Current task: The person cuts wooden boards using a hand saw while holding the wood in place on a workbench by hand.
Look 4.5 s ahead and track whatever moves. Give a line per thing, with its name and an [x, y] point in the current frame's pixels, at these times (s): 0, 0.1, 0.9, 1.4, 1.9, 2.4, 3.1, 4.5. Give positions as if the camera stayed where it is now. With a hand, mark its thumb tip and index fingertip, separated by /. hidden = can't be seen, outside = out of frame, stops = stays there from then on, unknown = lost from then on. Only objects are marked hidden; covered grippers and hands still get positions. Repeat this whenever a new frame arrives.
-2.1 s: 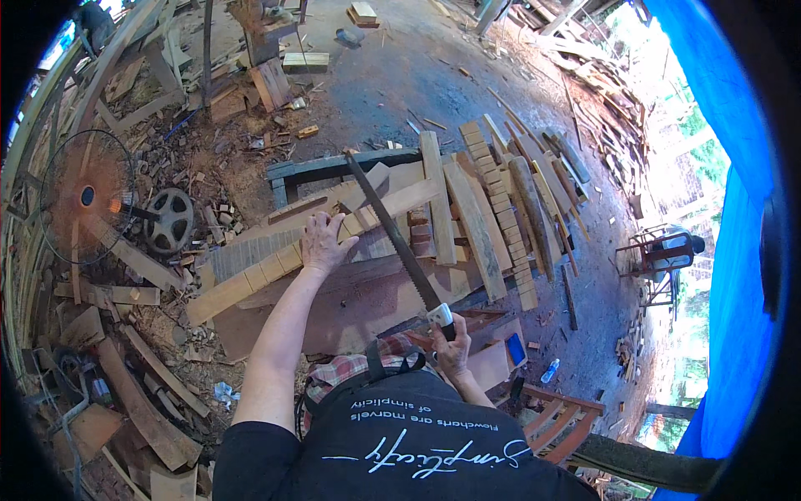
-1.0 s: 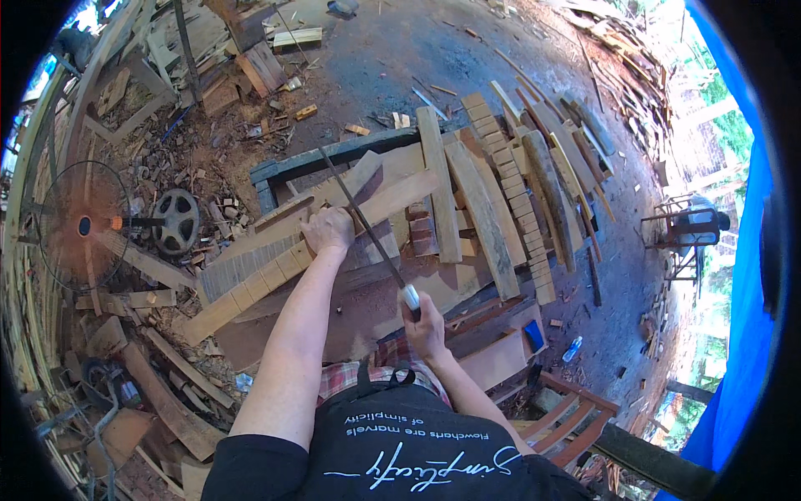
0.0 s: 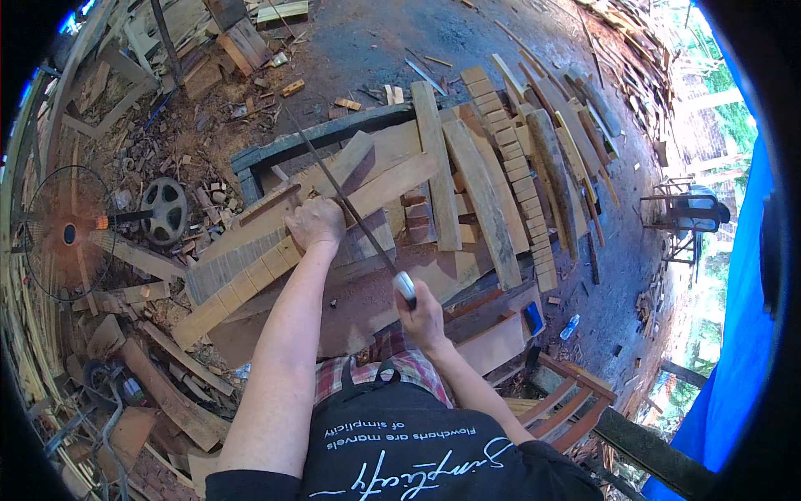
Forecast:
hand saw: [354, 215] [367, 243] [349, 195] [348, 194] [352, 195] [351, 194] [382, 255] [452, 316]
left hand: [324, 199]/[321, 210] [319, 201]/[317, 212] [327, 200]/[326, 209] [326, 200]/[326, 208] [328, 198]/[328, 207] [326, 197]/[325, 205] [321, 198]/[321, 206] [324, 185]/[323, 188]
right hand: [401, 301]/[409, 291] [413, 327]/[421, 315] [398, 286]/[406, 280] [393, 280]/[403, 278] [397, 285]/[406, 280] [393, 283]/[403, 275] [422, 341]/[430, 333] [469, 398]/[474, 395]

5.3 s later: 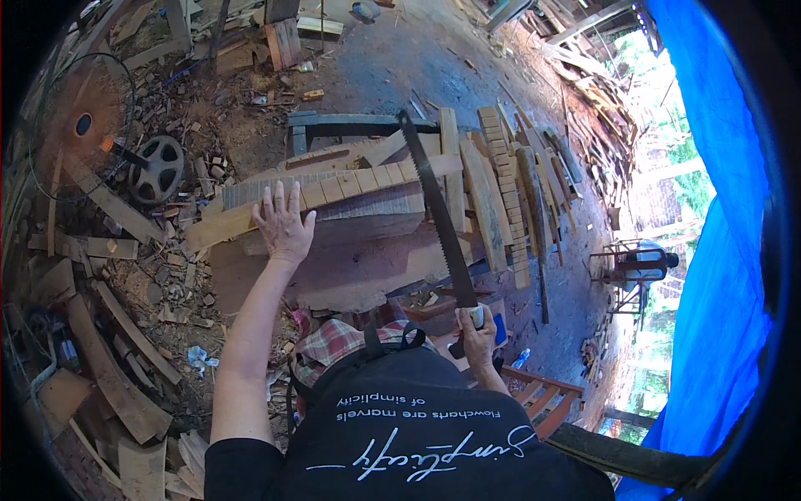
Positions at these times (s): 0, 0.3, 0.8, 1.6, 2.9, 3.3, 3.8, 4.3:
hand saw: [441, 219] [440, 215] [431, 194] [409, 191] [409, 193] [408, 195] [405, 197] [448, 197]
curved wooden board with saw cuts: [323, 192] [323, 190] [330, 195] [315, 196] [311, 206] [324, 193] [325, 189] [328, 184]
left hand: [312, 214]/[296, 182] [335, 211]/[317, 178] [342, 203]/[326, 184] [328, 204]/[312, 183] [328, 208]/[320, 178] [323, 212]/[317, 182] [325, 208]/[313, 179] [322, 203]/[308, 180]
right hand: [461, 311]/[464, 309] [457, 293]/[462, 295] [454, 270]/[460, 273] [439, 253]/[444, 247] [425, 259]/[437, 259] [424, 265]/[437, 265] [422, 266]/[431, 262] [452, 244]/[454, 242]

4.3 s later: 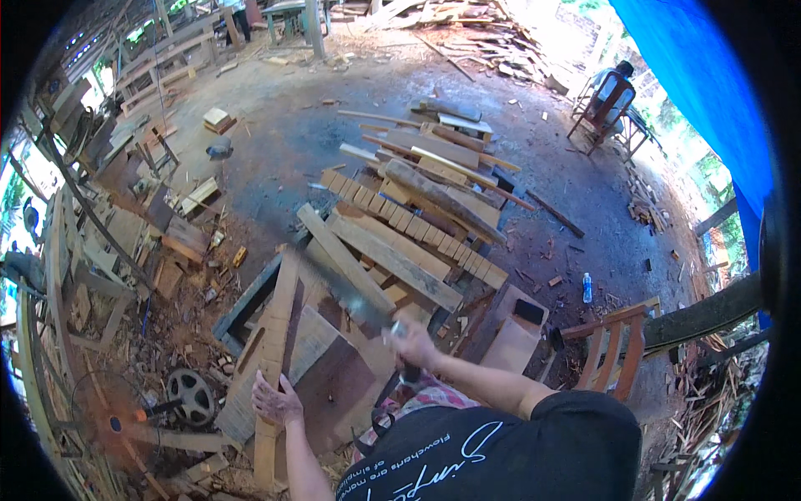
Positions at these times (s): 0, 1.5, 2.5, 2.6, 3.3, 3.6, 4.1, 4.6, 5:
hand saw: [350, 298] [316, 329] [310, 327] [311, 329] [323, 309] [321, 326] [314, 334] stops
left hand: [280, 376]/[256, 371] [284, 375]/[257, 370] [284, 373]/[259, 368] [284, 374]/[259, 369] [284, 375]/[260, 364] [287, 370]/[262, 362] [288, 366]/[262, 360] [295, 339]/[277, 336] [297, 342]/[278, 337]
right hand: [386, 333]/[390, 325] [366, 362]/[371, 346] [371, 364]/[375, 356] [373, 365]/[377, 358] [384, 347]/[389, 337] [385, 362]/[391, 352] [377, 367]/[382, 356] [380, 367]/[385, 356] [384, 367]/[386, 355]

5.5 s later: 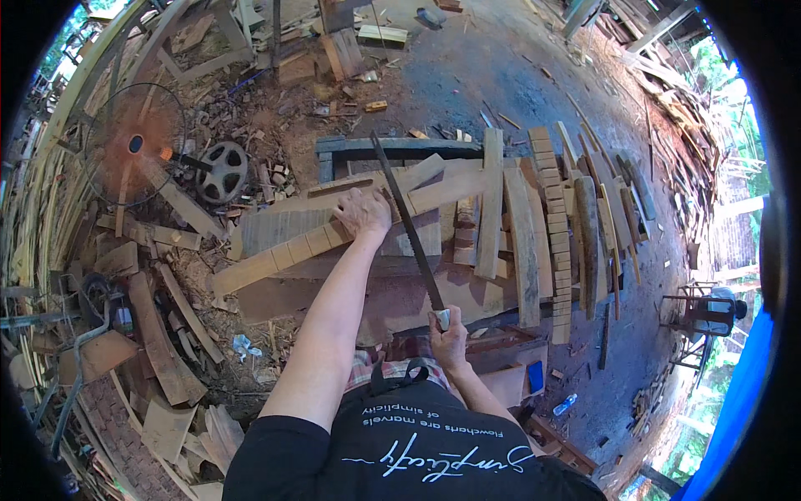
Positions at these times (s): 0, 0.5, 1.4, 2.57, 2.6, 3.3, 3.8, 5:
hand saw: [411, 229] [402, 222] [403, 229] [413, 246] [407, 232] [462, 333] [481, 287] [531, 195]
left hand: [381, 191]/[368, 198] [374, 200]/[369, 209] [371, 203]/[366, 211] [371, 200]/[366, 209] [373, 200]/[368, 209] [375, 193]/[373, 201] [375, 228]/[353, 201] [381, 254]/[352, 197]
right hand: [433, 315]/[444, 310] [428, 307]/[439, 306] [428, 313]/[439, 312] [438, 339]/[447, 335] [434, 323]/[444, 320] [477, 414]/[488, 412] [479, 380]/[486, 382] [522, 267]/[527, 268]

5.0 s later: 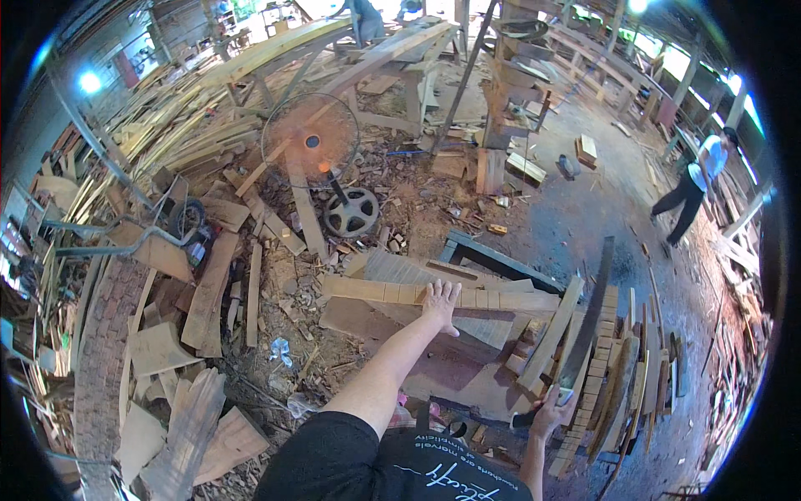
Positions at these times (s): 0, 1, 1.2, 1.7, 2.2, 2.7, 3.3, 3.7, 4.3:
hand saw: [586, 332] [509, 337] [508, 340] [513, 327] [508, 319] [504, 325] [503, 321] [499, 327] [496, 329]
right hand: [556, 386]/[559, 391] [499, 404]/[505, 408] [494, 406]/[501, 407] [501, 393]/[506, 397] [498, 386]/[504, 388] [495, 388]/[501, 392] [492, 389]/[497, 393] [486, 393]/[492, 395] [482, 391]/[486, 393]

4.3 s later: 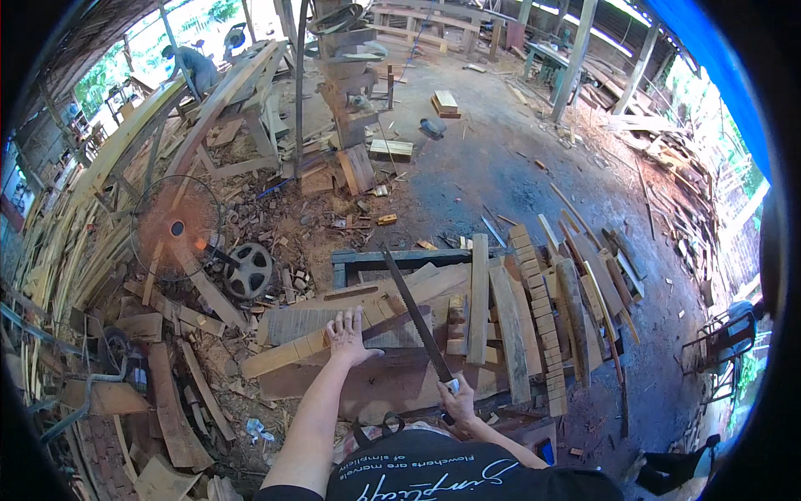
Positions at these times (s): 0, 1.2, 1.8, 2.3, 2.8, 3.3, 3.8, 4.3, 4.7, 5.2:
right hand: [440, 384]/[446, 383] [438, 387]/[446, 384] [434, 393]/[445, 389] [431, 396]/[441, 392] [427, 395]/[438, 394] [429, 394]/[439, 392] [427, 394]/[435, 394] [439, 394]/[444, 395] [442, 392]/[447, 393] [444, 389]/[448, 392]

